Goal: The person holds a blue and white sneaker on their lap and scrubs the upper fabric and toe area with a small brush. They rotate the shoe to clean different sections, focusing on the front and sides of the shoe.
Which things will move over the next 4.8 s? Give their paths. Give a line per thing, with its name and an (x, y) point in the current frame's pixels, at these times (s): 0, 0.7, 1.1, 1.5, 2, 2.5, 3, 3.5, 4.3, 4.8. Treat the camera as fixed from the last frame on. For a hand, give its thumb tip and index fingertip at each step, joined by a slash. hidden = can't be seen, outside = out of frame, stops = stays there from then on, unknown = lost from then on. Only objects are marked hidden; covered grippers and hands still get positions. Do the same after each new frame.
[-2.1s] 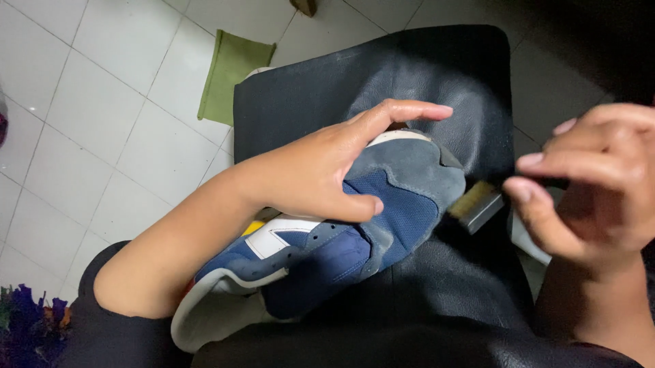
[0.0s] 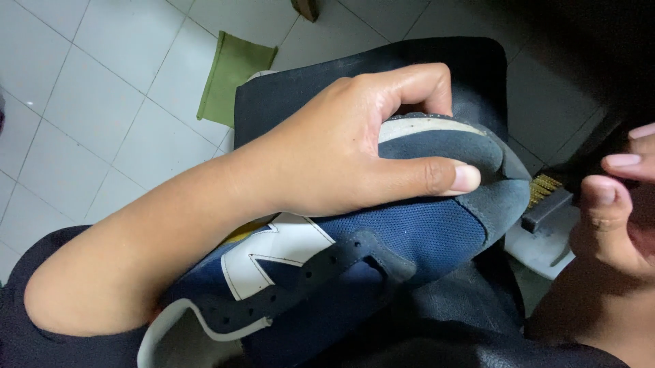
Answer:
blue and white sneaker: (338, 256) (336, 252) (331, 250) (324, 243) (321, 238) (308, 229) (388, 1) outside (276, 164) (294, 226)
brass-bristle brush: (548, 206) (540, 204) (537, 237) (533, 214) (469, 234) (482, 183) hidden outside hidden hidden
black-bristle brush: hidden hidden hidden hidden hidden hidden hidden outside outside (461, 148)
left hand: (472, 178)/(425, 148) (462, 174)/(418, 146) (456, 167)/(418, 145) (437, 157)/(408, 147) (426, 149)/(406, 141) (381, 174)/(402, 140) unknown
right hand: (606, 183)/(614, 161) (592, 183)/(603, 161) (572, 215)/(587, 200) (576, 187)/(595, 172) (516, 195)/(532, 188) (512, 150)/(526, 138) unknown

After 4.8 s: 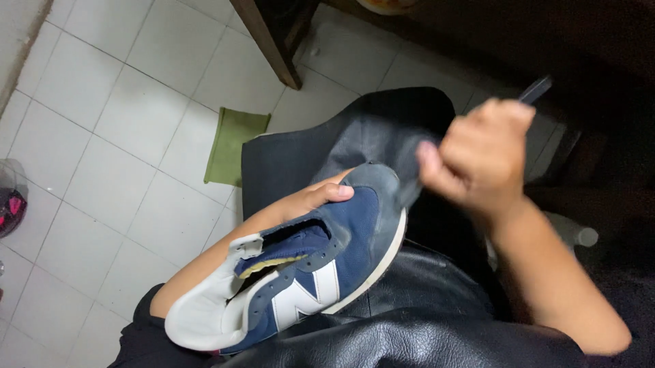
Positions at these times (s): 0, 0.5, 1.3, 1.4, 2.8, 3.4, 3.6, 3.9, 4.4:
blue and white sneaker: (299, 264) (290, 267) (288, 269) (287, 263) (315, 260) (323, 253) stops
black-bristle brush: (414, 184) (385, 260) (383, 239) (382, 238) (375, 195) (451, 207) (398, 193) (381, 194) (399, 215)
left hand: (349, 189)/(374, 171) (349, 195)/(370, 176) (355, 192)/(369, 171) (344, 188)/(355, 165) (350, 162)/(369, 142) (348, 162)/(370, 141) (351, 163)/(370, 141) (357, 168)/(375, 147) (357, 171)/(375, 150)
right hand: (414, 153)/(450, 181) (402, 202)/(435, 222) (394, 200)/(421, 221) (398, 186)/(425, 209) (427, 216)/(398, 199) (480, 220)/(461, 203) (425, 194)/(422, 196) (425, 202)/(401, 196) (431, 217)/(414, 209)

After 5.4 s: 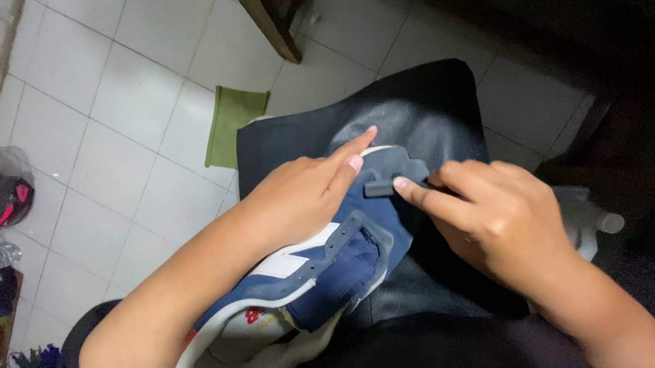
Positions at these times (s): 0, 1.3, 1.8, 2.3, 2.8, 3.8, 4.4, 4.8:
blue and white sneaker: (322, 256) (329, 263) (335, 263) (335, 266) (335, 266) (350, 286) (354, 282) (355, 283)
black-bristle brush: (383, 188) (470, 232) (431, 213) (466, 231) (474, 227) (499, 230) (515, 229) (518, 228)
left hand: (356, 162)/(375, 131) (351, 166)/(377, 127) (352, 168)/(378, 128) (355, 172)/(382, 129) (377, 190)/(390, 138) (341, 283)/(394, 142) (343, 290)/(398, 147) (345, 293)/(398, 149)
right hand: (436, 203)/(408, 190) (521, 252)/(485, 223) (474, 224)/(455, 212) (512, 242)/(484, 222) (520, 245)/(491, 217) (547, 254)/(519, 217) (540, 220)/(582, 245) (539, 219)/(581, 247)

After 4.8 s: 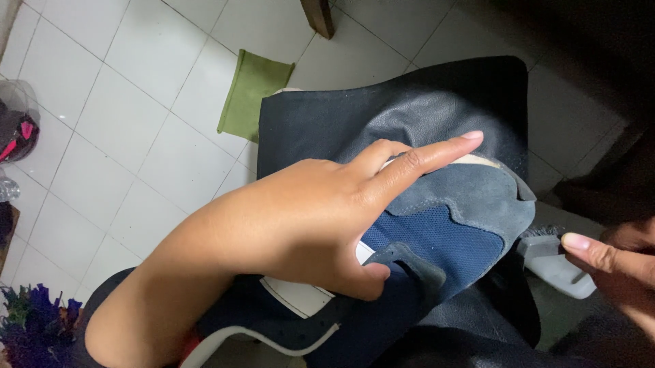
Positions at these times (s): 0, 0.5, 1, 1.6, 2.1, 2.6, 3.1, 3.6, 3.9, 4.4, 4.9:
blue and white sneaker: (394, 276) (390, 273) (390, 238) (397, 222) (360, 222) (337, 230) (337, 232) (339, 234) (335, 227) (329, 216) (344, 227)
black-bristle brush: (545, 243) (558, 233) (580, 104) (592, 75) (540, 86) (464, 219) (444, 239) (483, 161) (492, 149) (443, 203) (534, 103)
left hand: (379, 285)/(467, 140) (374, 277)/(464, 125) (373, 247)/(479, 88) (384, 233)/(473, 56) (449, 166)/(462, 96) (414, 132)/(409, 105) (418, 129)/(428, 121) (429, 141)/(436, 119) (412, 130)/(413, 111) (424, 91)/(397, 122) (433, 117)/(397, 131)
right hand: (570, 238)/(610, 273) (602, 253)/(586, 216) (514, 171)/(507, 145) (545, 147)/(517, 138) (518, 137)/(475, 119) (494, 182)/(525, 184) (482, 179)/(511, 206) (509, 140)/(525, 165) (517, 124)/(535, 153) (473, 146)/(512, 175) (559, 65)/(574, 115)

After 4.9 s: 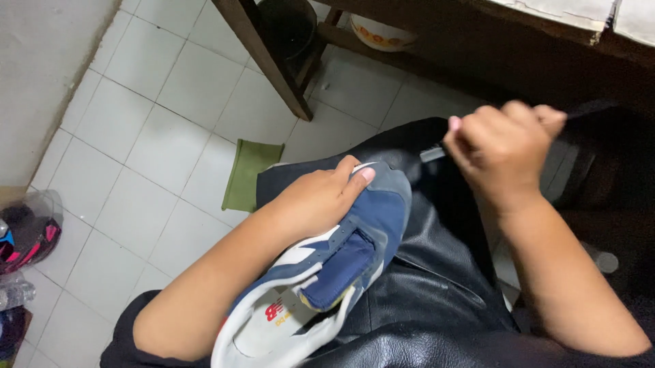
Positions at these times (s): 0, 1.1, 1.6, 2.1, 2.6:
black-bristle brush: (438, 153) (398, 211) (419, 200) (436, 166) (418, 216)
left hand: (369, 173)/(353, 187) (379, 180)/(371, 191) (379, 180)/(361, 201) (372, 180)/(365, 202) (375, 183)/(379, 195)
right hand: (445, 127)/(465, 157) (424, 165)/(440, 189) (435, 161)/(455, 185) (449, 147)/(471, 174) (436, 170)/(458, 196)

